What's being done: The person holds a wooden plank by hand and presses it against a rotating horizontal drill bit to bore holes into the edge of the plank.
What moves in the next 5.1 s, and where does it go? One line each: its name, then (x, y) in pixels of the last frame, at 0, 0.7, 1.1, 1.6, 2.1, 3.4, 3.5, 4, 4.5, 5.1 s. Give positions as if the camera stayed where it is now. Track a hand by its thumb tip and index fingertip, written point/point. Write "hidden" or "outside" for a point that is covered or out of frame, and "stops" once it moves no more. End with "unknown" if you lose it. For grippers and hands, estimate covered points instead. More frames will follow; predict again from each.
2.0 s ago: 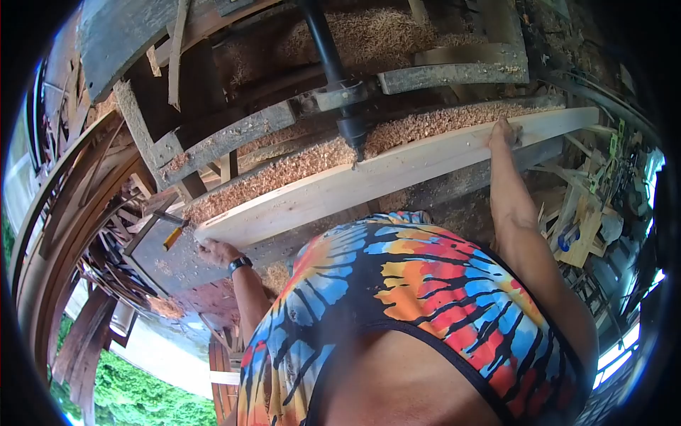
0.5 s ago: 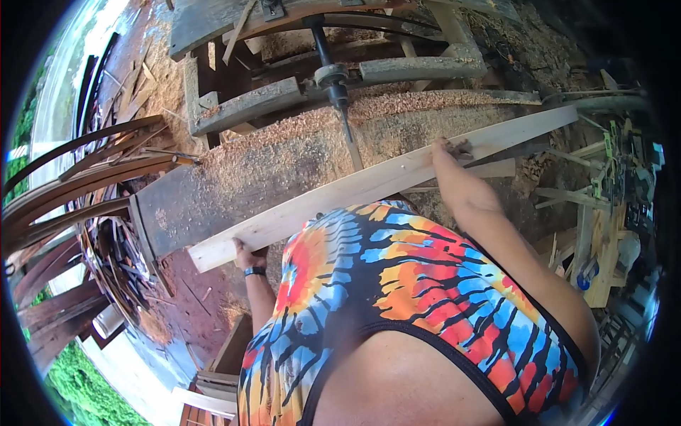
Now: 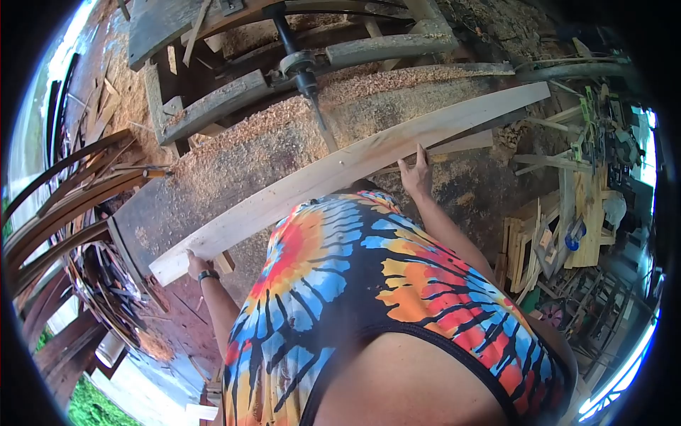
long pale wooden plank: (343, 168) (339, 170) (336, 171) (334, 170) (336, 171) (339, 149) (337, 149) stops
left hand: (185, 245)/(196, 252) (211, 241)/(194, 252) (230, 243)/(209, 245) (326, 208)/(318, 179) (143, 283)/(139, 293) (244, 213)/(225, 181) (239, 214)/(222, 183) (231, 214)/(216, 184) stops
right hand: (399, 159)/(418, 144) (342, 191)/(354, 157) (351, 171)/(350, 149) (390, 166)/(392, 132) (412, 158)/(409, 133) (432, 133)/(418, 104) (429, 133)/(415, 104) (422, 133)/(408, 104) stops

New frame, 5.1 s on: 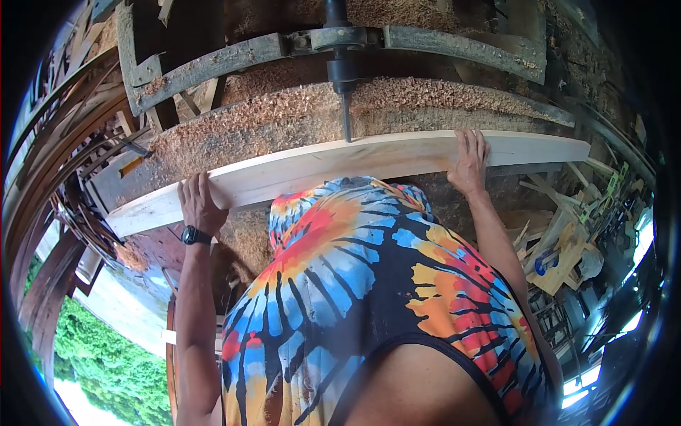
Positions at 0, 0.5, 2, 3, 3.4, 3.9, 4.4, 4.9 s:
long pale wooden plank: (355, 160) (350, 160) (350, 159) (350, 156) (350, 154) (351, 148) (354, 144) (357, 140)
left hand: (222, 203)/(205, 171) (223, 204)/(205, 169) (222, 204)/(203, 167) (219, 199)/(198, 162) (217, 194)/(197, 158) (219, 190)/(193, 151) (286, 178)/(260, 135) (282, 174)/(259, 132)

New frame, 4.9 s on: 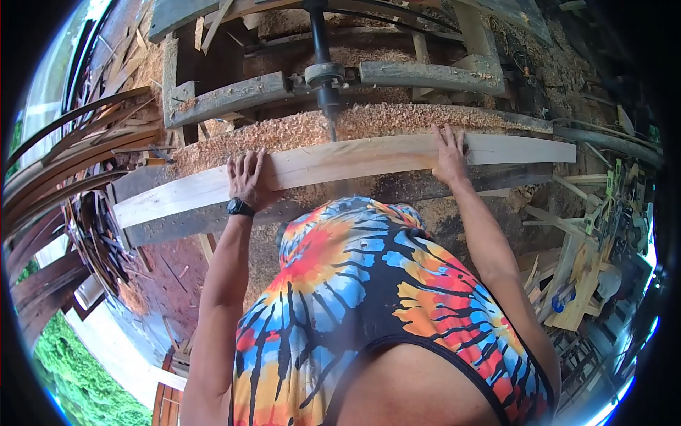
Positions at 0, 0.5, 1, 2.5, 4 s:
long pale wooden plank: (345, 159) (343, 153) (339, 149) (338, 181) (339, 178)
left hand: (281, 192)/(264, 148) (280, 186)/(263, 142) (280, 182)/(263, 136) (271, 208)/(261, 168) (265, 204)/(257, 164)
right hand: (441, 164)/(433, 124) (440, 158)/(432, 118) (441, 155)/(432, 115) (436, 187)/(430, 151) (430, 186)/(426, 149)

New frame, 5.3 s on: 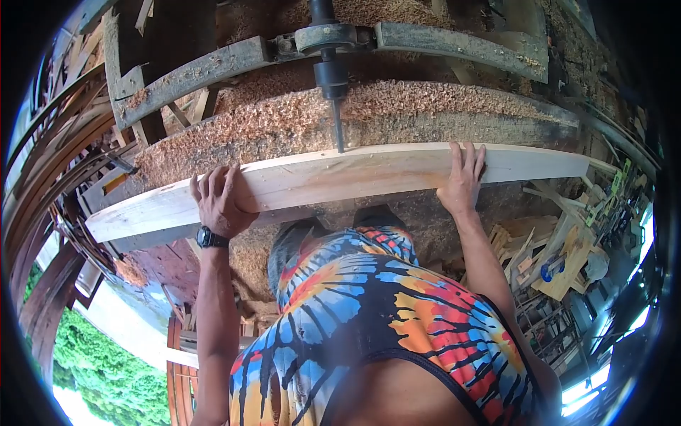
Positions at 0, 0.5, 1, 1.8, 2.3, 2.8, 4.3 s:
long pale wooden plank: (343, 175) (339, 172) (338, 166) (336, 150) (334, 146) (337, 168) (343, 177)
left hand: (251, 207)/(238, 163) (251, 202)/(236, 158) (250, 193)/(233, 148) (247, 180)/(228, 133) (245, 181)/(226, 134) (254, 201)/(234, 162) (257, 210)/(243, 168)

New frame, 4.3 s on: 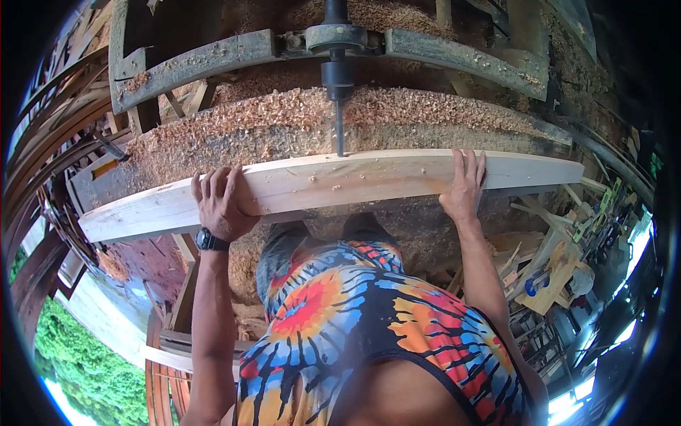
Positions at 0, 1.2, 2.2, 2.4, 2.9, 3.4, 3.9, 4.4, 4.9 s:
long pale wooden plank: (340, 180) (338, 172) (336, 158) (339, 160) (335, 148) (337, 169) (341, 185) stops
left hand: (248, 208)/(238, 163) (250, 198)/(238, 153) (249, 187)/(233, 139) unknown

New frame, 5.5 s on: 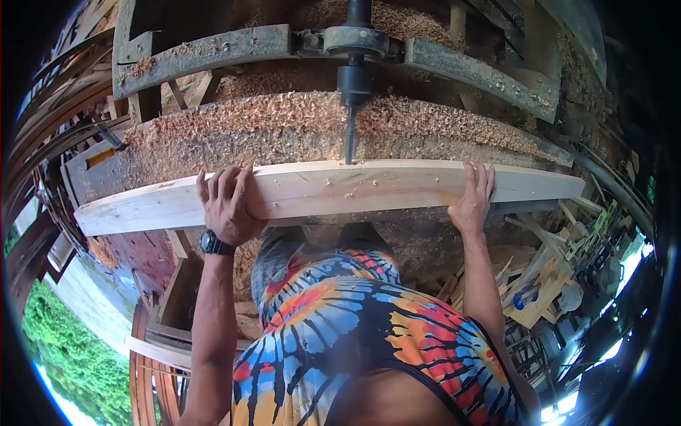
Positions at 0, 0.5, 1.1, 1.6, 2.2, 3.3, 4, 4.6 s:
long pale wooden plank: (347, 187) (346, 187) (345, 181) (343, 176) (338, 163) (350, 199) (345, 189) (347, 156)
left hand: (260, 209)/(249, 163) (261, 207)/(249, 162) (257, 201)/(248, 156) (254, 193)/(248, 145) (252, 183)/(246, 128) (256, 226)/(237, 184) (232, 215)/(214, 175) (220, 180)/(211, 128)
right hand: (459, 199)/(464, 162) (461, 198)/(465, 162) (461, 196)/(465, 159) (462, 192)/(467, 154) (462, 186)/(469, 145) (468, 200)/(494, 168) (508, 159)/(528, 165) (513, 145)/(530, 154)

